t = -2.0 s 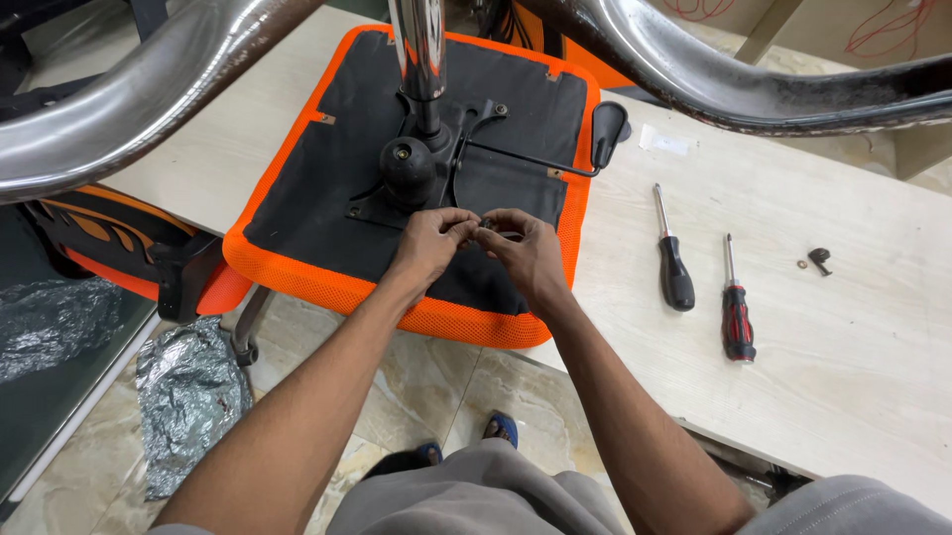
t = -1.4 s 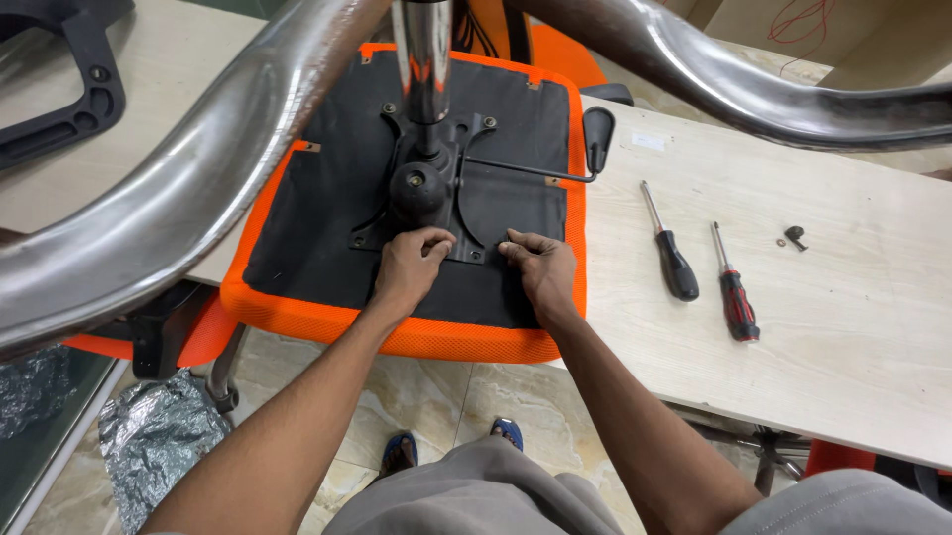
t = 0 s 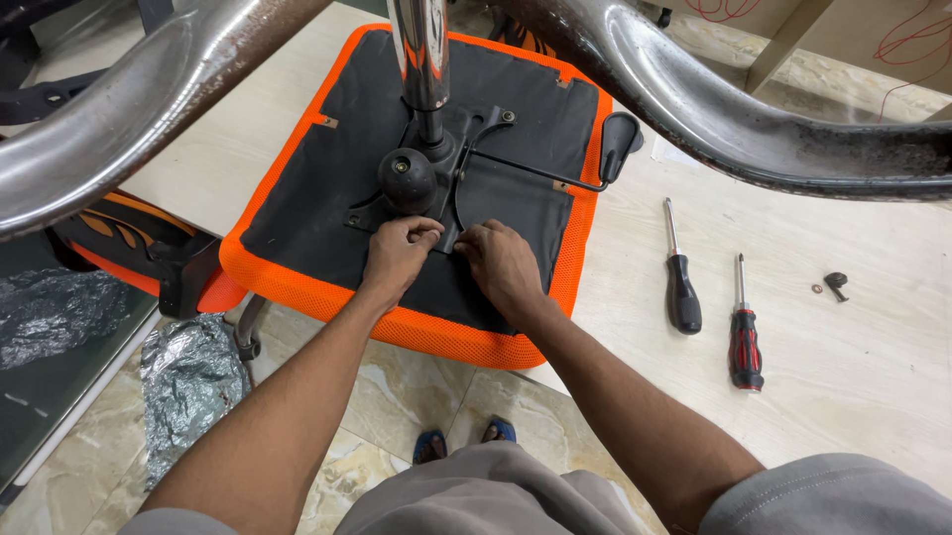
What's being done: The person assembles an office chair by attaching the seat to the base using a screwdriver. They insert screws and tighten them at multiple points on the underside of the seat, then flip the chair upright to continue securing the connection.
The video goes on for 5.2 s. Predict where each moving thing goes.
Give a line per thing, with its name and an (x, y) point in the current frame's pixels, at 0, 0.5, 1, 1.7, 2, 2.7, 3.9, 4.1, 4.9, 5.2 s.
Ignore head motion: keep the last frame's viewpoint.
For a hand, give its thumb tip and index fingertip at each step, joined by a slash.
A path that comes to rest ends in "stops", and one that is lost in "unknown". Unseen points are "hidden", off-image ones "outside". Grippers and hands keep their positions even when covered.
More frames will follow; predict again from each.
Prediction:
right hand: (462, 247)/(462, 243) (456, 249)/(478, 243) (457, 246)/(466, 236) (444, 253)/(466, 237) (461, 248)/(465, 240) (464, 248)/(465, 236) (451, 256)/(476, 237) (463, 255)/(463, 243) (448, 255)/(465, 236) (456, 254)/(469, 244)

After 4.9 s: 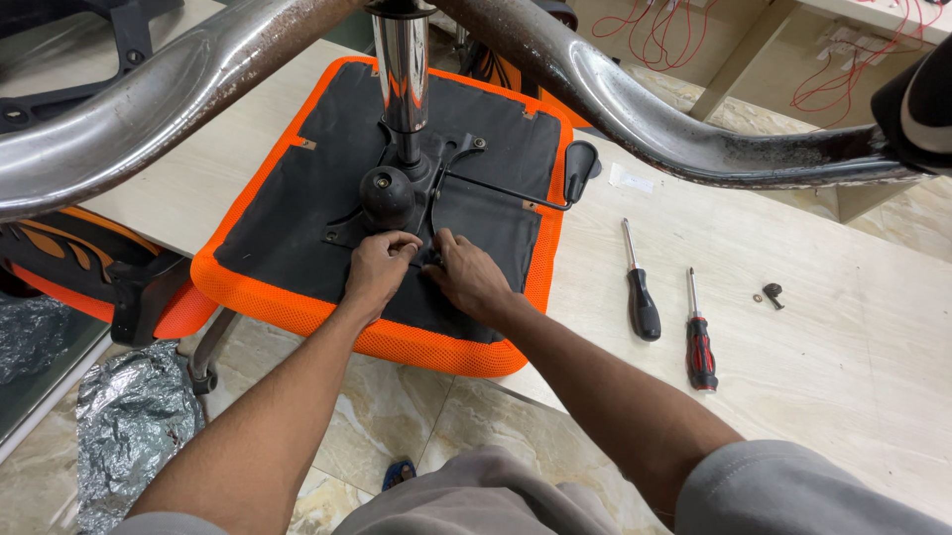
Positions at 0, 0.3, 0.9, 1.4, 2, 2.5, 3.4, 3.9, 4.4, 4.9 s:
black-handled screwdriver: (640, 288) (640, 288) (641, 292) (564, 278) (509, 199) (477, 182) (458, 176) (432, 177) (419, 182) (428, 180)
left hand: (415, 248)/(421, 247) (415, 251)/(420, 250) (450, 270)/(446, 260) (451, 271)/(444, 262) (438, 269)/(436, 260) (439, 268)/(438, 257) (439, 265)/(439, 257) (450, 250)/(440, 249) (448, 254)/(447, 255) (448, 251)/(449, 252)
right hand: (427, 269)/(444, 251) (435, 268)/(448, 259) (629, 312)/(657, 309) (555, 302)/(569, 283) (522, 166)/(527, 159) (485, 138)/(490, 132) (458, 144)/(465, 136) (420, 139)/(424, 127) (399, 155)/(401, 107) (407, 161)/(417, 118)

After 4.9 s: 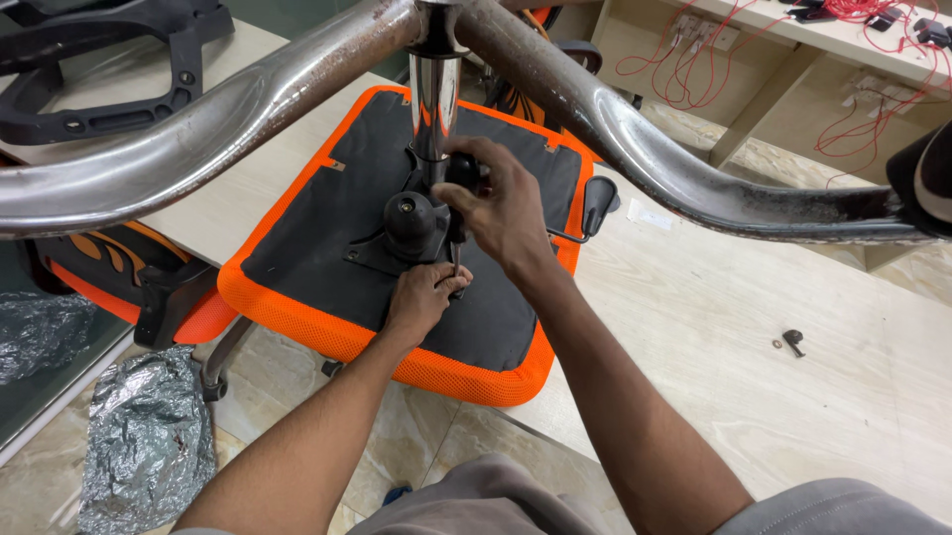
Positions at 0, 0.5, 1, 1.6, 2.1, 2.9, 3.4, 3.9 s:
right hand: (437, 194)/(448, 153) (428, 189)/(469, 164) (452, 184)/(484, 156) (422, 195)/(430, 164) (442, 188)/(475, 181) (440, 187)/(472, 173) (424, 182)/(427, 158) (435, 202)/(470, 177)

